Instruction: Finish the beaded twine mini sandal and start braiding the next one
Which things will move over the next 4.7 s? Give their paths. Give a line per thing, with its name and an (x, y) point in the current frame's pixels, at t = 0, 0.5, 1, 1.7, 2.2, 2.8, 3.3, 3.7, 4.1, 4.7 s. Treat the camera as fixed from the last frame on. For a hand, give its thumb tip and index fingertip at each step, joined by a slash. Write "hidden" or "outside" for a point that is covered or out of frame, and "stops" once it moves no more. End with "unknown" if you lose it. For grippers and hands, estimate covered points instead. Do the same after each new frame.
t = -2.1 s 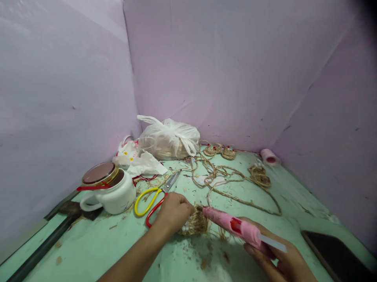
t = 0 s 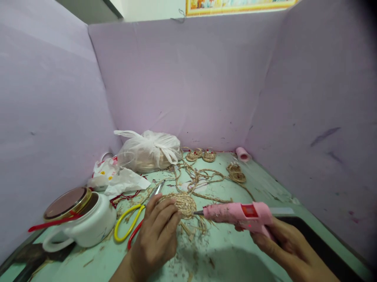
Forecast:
pink hot glue gun: (245, 215) (249, 191) (239, 209) (230, 229) (233, 219) (238, 199) (240, 202) stops
twine mini sandal with white beads: (181, 204) (190, 233) (186, 228) (184, 231) (185, 235) (194, 270) (204, 257) (204, 254) (210, 238) (211, 250)
left hand: (168, 221)/(183, 216) (186, 225)/(186, 228) (181, 218)/(180, 220) (179, 220)/(179, 221) (180, 224)/(182, 225) (192, 253)/(196, 257) (201, 255)/(202, 258) (206, 251)/(202, 255) (188, 249)/(201, 217) (207, 250)/(208, 249)
right hand: (251, 234)/(237, 219) (252, 202)/(247, 213) (241, 226)/(231, 215) (236, 241)/(222, 222) (237, 239)/(229, 227) (245, 211)/(242, 202) (217, 261)/(215, 260) (220, 263)/(214, 261) (227, 245)/(224, 225) (241, 257)/(232, 249)

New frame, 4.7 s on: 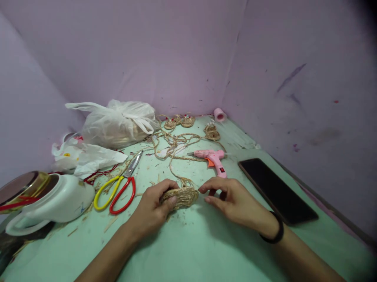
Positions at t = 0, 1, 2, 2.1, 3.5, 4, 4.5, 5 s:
twine mini sandal with white beads: (181, 197) (192, 204) (191, 204) (191, 204) (183, 194) (185, 194) (177, 199) (180, 193)
left hand: (177, 198)/(179, 197) (188, 208)/(184, 218) (186, 208)/(183, 216) (184, 208)/(183, 215) (176, 192)/(175, 195) (173, 197)/(174, 195) (165, 187)/(166, 184) (149, 175)/(151, 176)
right hand: (206, 196)/(199, 192) (205, 206)/(201, 209) (203, 210)/(200, 210) (204, 210)/(200, 209) (185, 188)/(180, 189) (187, 187)/(191, 171) (185, 193)/(188, 195) (201, 174)/(197, 165)

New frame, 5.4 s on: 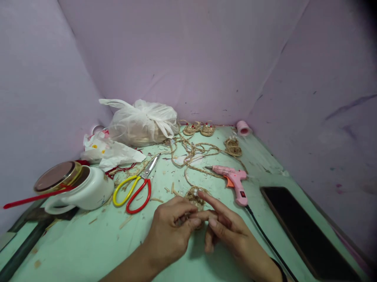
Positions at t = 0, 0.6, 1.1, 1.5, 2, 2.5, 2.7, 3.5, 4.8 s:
twine mini sandal with white beads: (194, 202) (194, 202) (195, 208) (193, 206) (164, 182) (139, 168) (130, 164) (192, 205) (198, 217)
long braided twine cord: (193, 156) (193, 156) (193, 156) (193, 156) (193, 156) (192, 155) (188, 149) (193, 149) (193, 149)
left hand: (197, 216)/(202, 216) (159, 181)/(157, 197) (191, 209)/(185, 200) (191, 204)/(183, 192) (161, 182)/(157, 179) (130, 173)/(125, 173) (119, 171)/(115, 171) (187, 202)/(184, 200) (194, 224)/(198, 209)
right hand: (207, 219)/(197, 193) (245, 191)/(239, 177) (233, 195)/(233, 182) (209, 209)/(203, 195) (223, 197)/(220, 193) (190, 185)/(189, 188) (186, 138)/(184, 143) (198, 203)/(199, 210) (206, 225)/(196, 209)

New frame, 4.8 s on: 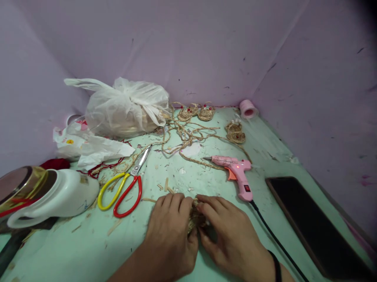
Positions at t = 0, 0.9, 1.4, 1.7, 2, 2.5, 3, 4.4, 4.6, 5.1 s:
twine mini sandal with white beads: (196, 217) (195, 210) (195, 216) (193, 216) (193, 215) (193, 216) (193, 213) (181, 203) (176, 208) (184, 222)
left hand: (191, 228)/(195, 209) (189, 230)/(194, 224) (188, 232)/(189, 197) (188, 231)/(192, 208) (188, 231)/(193, 210) (191, 232)/(196, 210) (182, 225)/(188, 204) (155, 189)/(172, 194) (164, 195)/(172, 198) (180, 230)/(181, 230)
right hand: (204, 228)/(192, 211) (199, 225)/(193, 223) (201, 236)/(205, 191) (201, 226)/(192, 187) (203, 223)/(191, 188) (205, 224)/(187, 196) (215, 218)/(221, 175) (188, 220)/(186, 189) (185, 236)/(183, 187) (182, 226)/(185, 214)

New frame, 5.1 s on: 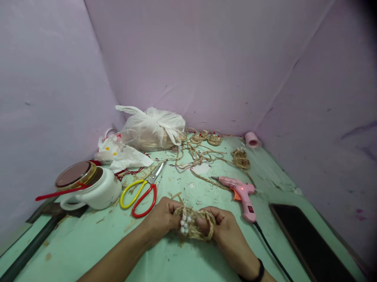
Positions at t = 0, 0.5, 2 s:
left hand: (192, 228)/(193, 229) (190, 222)/(187, 227) (183, 205)/(190, 200)
right hand: (194, 225)/(195, 219) (200, 219)/(198, 216) (201, 227)/(193, 222)

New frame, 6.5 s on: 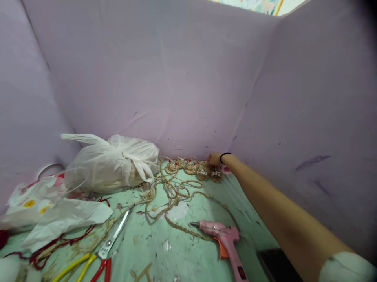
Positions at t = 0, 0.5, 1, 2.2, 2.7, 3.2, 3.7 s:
scissors with yellow and red handles: (101, 255) (101, 255) (101, 255) (101, 255) (101, 255) (95, 257) (85, 239)

